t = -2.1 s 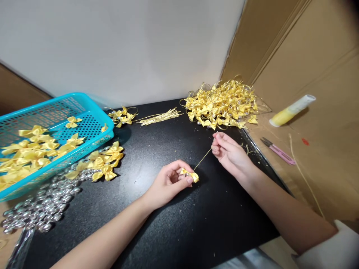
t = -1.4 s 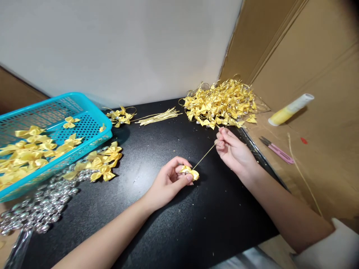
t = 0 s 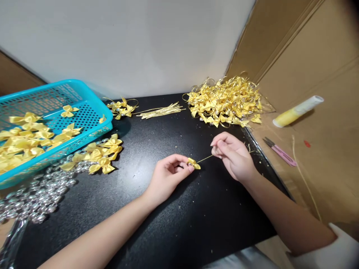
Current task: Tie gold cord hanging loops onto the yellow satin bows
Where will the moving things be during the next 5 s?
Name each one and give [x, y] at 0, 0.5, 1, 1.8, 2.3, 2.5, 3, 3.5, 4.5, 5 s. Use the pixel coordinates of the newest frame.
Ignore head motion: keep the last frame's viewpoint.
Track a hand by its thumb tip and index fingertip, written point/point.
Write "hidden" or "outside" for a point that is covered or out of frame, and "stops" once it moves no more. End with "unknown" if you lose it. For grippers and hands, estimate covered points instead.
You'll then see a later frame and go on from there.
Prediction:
yellow satin bow with bell and gold tie: [193, 164] [193, 163] [194, 162] [192, 166] [190, 164] [191, 163] [191, 165] [189, 169] [192, 176] [192, 177]
left hand: [195, 168]/[191, 165] [193, 167]/[188, 161] [195, 169]/[192, 165] [191, 166]/[190, 168] [188, 163]/[188, 164] [191, 165]/[194, 160] [191, 167]/[192, 167] [191, 172]/[188, 168] [181, 181]/[185, 185] [186, 185]/[189, 185]
right hand: [218, 141]/[214, 147] [199, 164]/[195, 165] [195, 169]/[207, 172] [194, 166]/[199, 172] [196, 163]/[202, 169] [193, 163]/[201, 171] [192, 165]/[202, 168] [194, 163]/[201, 170] [191, 153]/[181, 142] [186, 155]/[177, 142]

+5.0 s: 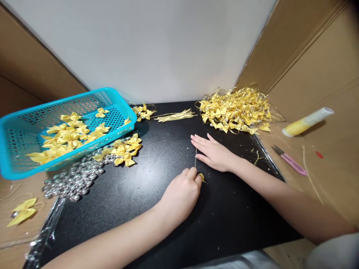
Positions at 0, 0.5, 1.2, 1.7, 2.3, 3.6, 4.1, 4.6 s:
left hand: [195, 183]/[198, 184] [152, 162]/[154, 159] [90, 168]/[87, 167] [145, 127]/[145, 124] [169, 117]/[167, 120] [196, 151]/[192, 157] [197, 153]/[192, 155] [199, 160]/[204, 156]
right hand: [196, 156]/[188, 144] [207, 155]/[196, 145] [214, 157]/[206, 153] [216, 153]/[210, 153] [217, 151]/[211, 153] [212, 154]/[209, 155] [208, 161]/[212, 162] [211, 160]/[215, 161]

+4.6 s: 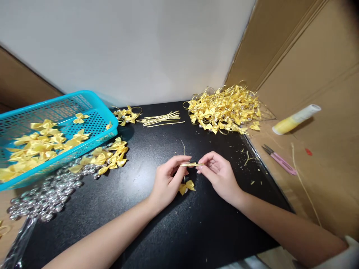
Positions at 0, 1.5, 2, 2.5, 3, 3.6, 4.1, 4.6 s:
gold hanging cord: [191, 164] [192, 176] [193, 176] [193, 176] [192, 176] [193, 179] [192, 192] [193, 195]
left hand: [186, 166]/[191, 162] [189, 171]/[191, 170] [188, 172]/[192, 170] [190, 172]/[190, 171] [190, 171]/[190, 172] [189, 171]/[189, 164] [183, 186]/[181, 189] [184, 185]/[183, 184]
right hand: [198, 166]/[202, 166] [197, 168]/[194, 171] [198, 167]/[194, 169] [198, 166]/[194, 169] [198, 167]/[194, 170] [197, 169]/[196, 175] [195, 182]/[193, 187] [197, 183]/[196, 189]

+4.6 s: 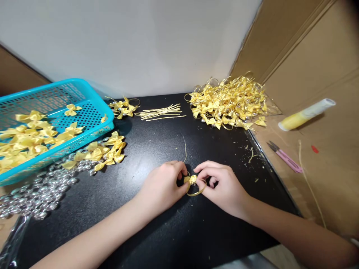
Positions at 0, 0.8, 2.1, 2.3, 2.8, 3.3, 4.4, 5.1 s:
yellow satin bow with bell and gold tie: [191, 180] [195, 167] [196, 171] [195, 171] [190, 171] [186, 160] [180, 152] [180, 151]
gold hanging cord: [195, 193] [201, 180] [198, 172] [196, 168] [191, 167] [179, 161] [174, 148] [175, 146]
left hand: [186, 182]/[184, 181] [198, 173]/[193, 168] [191, 176]/[188, 181] [192, 178]/[189, 184] [192, 173]/[185, 176] [186, 161]/[173, 161] [179, 153]/[185, 152] [181, 152]/[185, 148]
right hand: [199, 181]/[198, 187] [203, 169]/[202, 173] [196, 173]/[191, 171] [198, 170]/[195, 175] [197, 171]/[197, 178] [198, 188]/[205, 198] [224, 178]/[222, 171] [213, 185]/[211, 182]

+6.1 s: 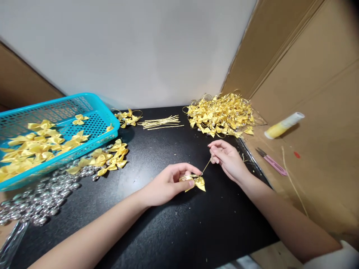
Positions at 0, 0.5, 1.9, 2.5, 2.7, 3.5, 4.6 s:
yellow satin bow with bell and gold tie: [196, 182] [192, 167] [192, 167] [193, 170] stops
gold hanging cord: [187, 178] [182, 168] [184, 171] stops
left hand: [199, 184]/[202, 177] [191, 167]/[185, 169] [193, 170]/[192, 170] [193, 173]/[194, 172] stops
right hand: [211, 147]/[210, 148] [198, 171]/[195, 172] [200, 170]/[194, 174] [198, 172]/[195, 176] stops

